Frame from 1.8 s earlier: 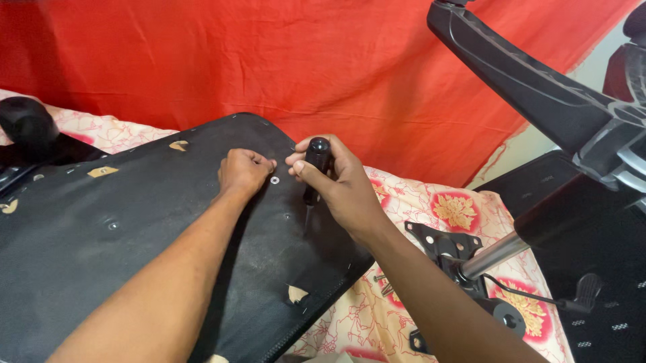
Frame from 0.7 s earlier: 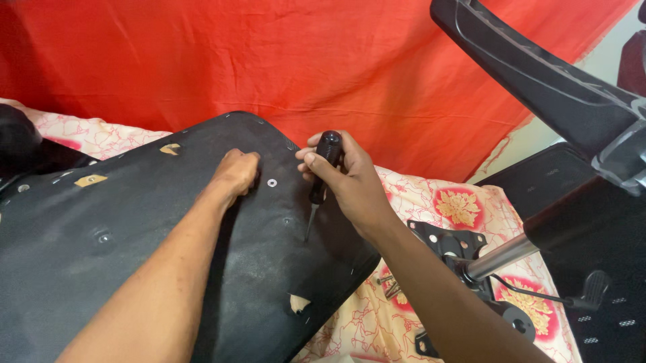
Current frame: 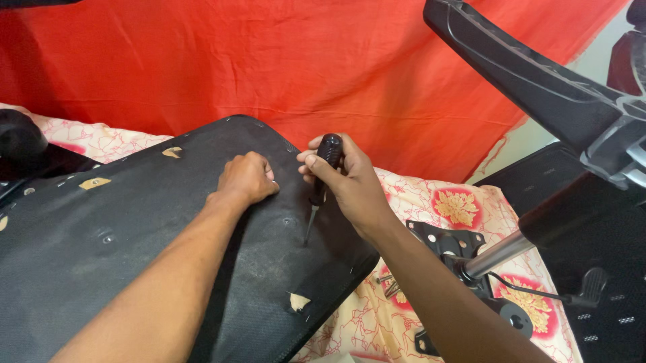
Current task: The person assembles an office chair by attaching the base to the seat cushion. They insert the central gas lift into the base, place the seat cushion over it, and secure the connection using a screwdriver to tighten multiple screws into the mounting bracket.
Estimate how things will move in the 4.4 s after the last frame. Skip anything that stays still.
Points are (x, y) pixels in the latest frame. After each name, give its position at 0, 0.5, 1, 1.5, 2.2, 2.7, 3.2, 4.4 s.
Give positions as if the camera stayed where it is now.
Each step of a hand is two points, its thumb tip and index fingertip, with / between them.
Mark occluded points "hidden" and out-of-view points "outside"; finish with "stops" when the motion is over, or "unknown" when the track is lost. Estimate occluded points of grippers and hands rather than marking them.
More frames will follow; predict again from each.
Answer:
black-handled screwdriver: (322, 178) (323, 180) (241, 221) (131, 236) outside outside outside outside
handful of screws and washers: hidden (239, 193) (152, 251) (92, 267) (28, 263) (13, 269) outside hidden
left hand: (274, 188)/(268, 180) (246, 181)/(250, 177) (150, 231)/(164, 210) (78, 244)/(98, 224) (19, 233)/(43, 218) (17, 237)/(26, 225) outside outside
right hand: (312, 155)/(311, 146) (310, 158)/(312, 150) (216, 212)/(225, 192) (97, 231)/(107, 199) outside outside outside outside

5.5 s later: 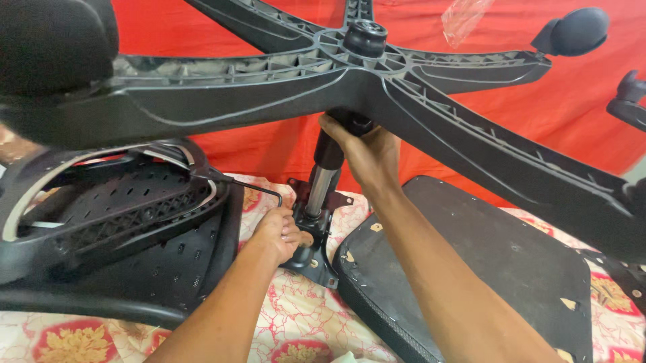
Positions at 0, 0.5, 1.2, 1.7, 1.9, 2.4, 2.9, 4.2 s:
black-handled screwdriver: (362, 125) (429, 137) (578, 182) (612, 182) (622, 182) (624, 188) (596, 186) (568, 198)
five-star chair base with gas lift and mounting bracket: (331, 146) (387, 155) (512, 178) (546, 181) (548, 180) (535, 175) (523, 173) (520, 163)
left hand: (289, 209)/(285, 212) (333, 221)/(320, 230) (428, 245)/(412, 254) (456, 251)/(445, 259) (453, 251)/(443, 260) (434, 248)/(436, 252) (422, 246)/(429, 244) (425, 245)/(424, 249)
right hand: (323, 120)/(340, 109) (385, 128)/(400, 116) (534, 153)/(544, 144) (568, 156)/(579, 148) (576, 157)/(583, 146) (583, 163)/(582, 154) (555, 154)/(557, 156) (533, 150)/(536, 162)

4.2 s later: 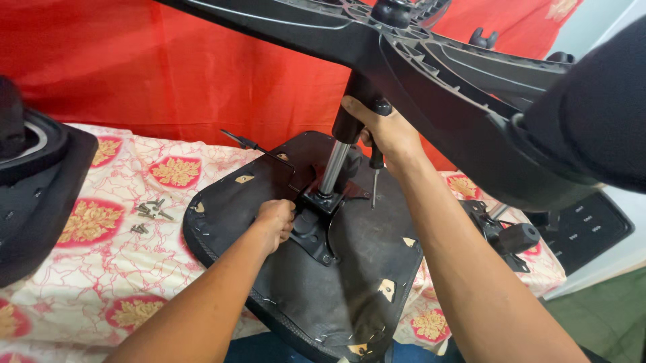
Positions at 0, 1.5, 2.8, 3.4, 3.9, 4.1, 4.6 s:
black-handled screwdriver: (378, 149) (375, 145) (384, 145) (390, 151) (408, 168) (401, 183) (388, 196)
five-star chair base with gas lift and mounting bracket: (351, 118) (331, 111) (341, 108) (343, 106) (332, 102) (335, 103) (339, 108)
left hand: (292, 206)/(289, 210) (287, 232)/(264, 216) (288, 237)/(257, 219) (299, 222)/(271, 204) (330, 208)/(294, 190) (339, 193)/(304, 176) (367, 147)/(333, 136)
right hand: (344, 101)/(354, 114) (340, 123)/(344, 123) (348, 124)/(348, 119) (354, 135)/(350, 116) (384, 149)/(379, 138) (377, 164)/(378, 158) (353, 172)/(359, 171)

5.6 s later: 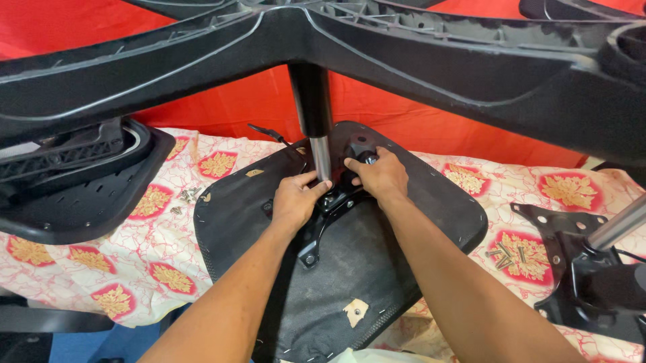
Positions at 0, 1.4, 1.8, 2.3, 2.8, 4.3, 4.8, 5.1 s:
black-handled screwdriver: (372, 164) (385, 195) (382, 191) (380, 190) (379, 193) (386, 196) (429, 197) (429, 192)
five-star chair base with gas lift and mounting bracket: (312, 101) (330, 92) (335, 101) (331, 102) (333, 102) (336, 101) (332, 101) (325, 95)
left hand: (329, 185)/(323, 174) (305, 223)/(283, 195) (303, 228)/(277, 201) (301, 230)/(278, 202) (301, 229)/(278, 200) (272, 224)/(263, 205) (272, 224)/(262, 205) (268, 221)/(258, 202)
right hand: (348, 162)/(381, 149) (340, 168)/(368, 160) (342, 164)/(360, 167) (341, 165)/(357, 167) (340, 166)/(357, 168) (345, 165)/(360, 163) (415, 162)/(415, 160) (406, 163)/(409, 161)

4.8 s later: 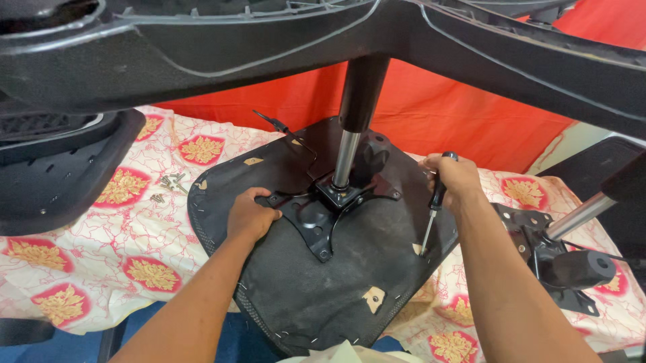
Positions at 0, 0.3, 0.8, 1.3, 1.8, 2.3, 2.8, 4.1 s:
black-handled screwdriver: (438, 195) (439, 190) (412, 194) (415, 190) (416, 190) (423, 213) (391, 220) (379, 221)
five-star chair base with gas lift and mounting bracket: (361, 96) (352, 89) (340, 89) (333, 90) (332, 90) (340, 86) (356, 89) (356, 89)
left hand: (280, 216)/(268, 196) (274, 213)/(262, 192) (279, 213)/(262, 190) (281, 213)/(263, 190) (281, 212)/(263, 190) (273, 204)/(267, 199) (279, 224)/(293, 215) (320, 260)/(307, 236)
right hand: (427, 162)/(427, 160) (419, 162)/(422, 160) (390, 208)/(404, 197) (394, 199)/(411, 188) (393, 199)/(410, 193) (385, 199)/(395, 203) (348, 197)/(350, 201) (345, 187)/(345, 185)

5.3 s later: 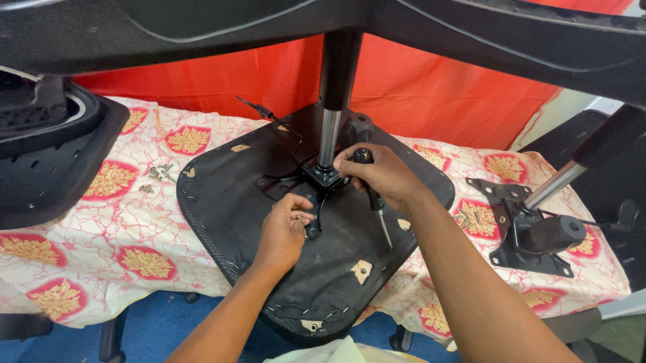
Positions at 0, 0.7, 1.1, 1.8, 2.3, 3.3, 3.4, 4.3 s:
black-handled screwdriver: (373, 195) (368, 202) (366, 202) (365, 202) (329, 186) (335, 158) (335, 157) (340, 156)
small silver washer: hidden (284, 227) (286, 229) hidden hidden (303, 166) (303, 166) (310, 169)
small metal screw: hidden hidden hidden hidden (301, 198) (306, 162) (306, 162) (311, 159)
left hand: (301, 220)/(306, 209) (271, 217)/(270, 214) (289, 235)/(283, 222) (289, 208)/(285, 214) (288, 186)/(300, 187) (291, 166)/(299, 162) (292, 166)/(300, 160) (308, 168)/(307, 164)
right hand: (337, 166)/(336, 166) (331, 178)/(329, 178) (328, 177)/(328, 178) (324, 181)/(325, 181) (307, 200)/(307, 190) (305, 168)/(308, 159) (305, 169)/(309, 161) (313, 168)/(320, 161)

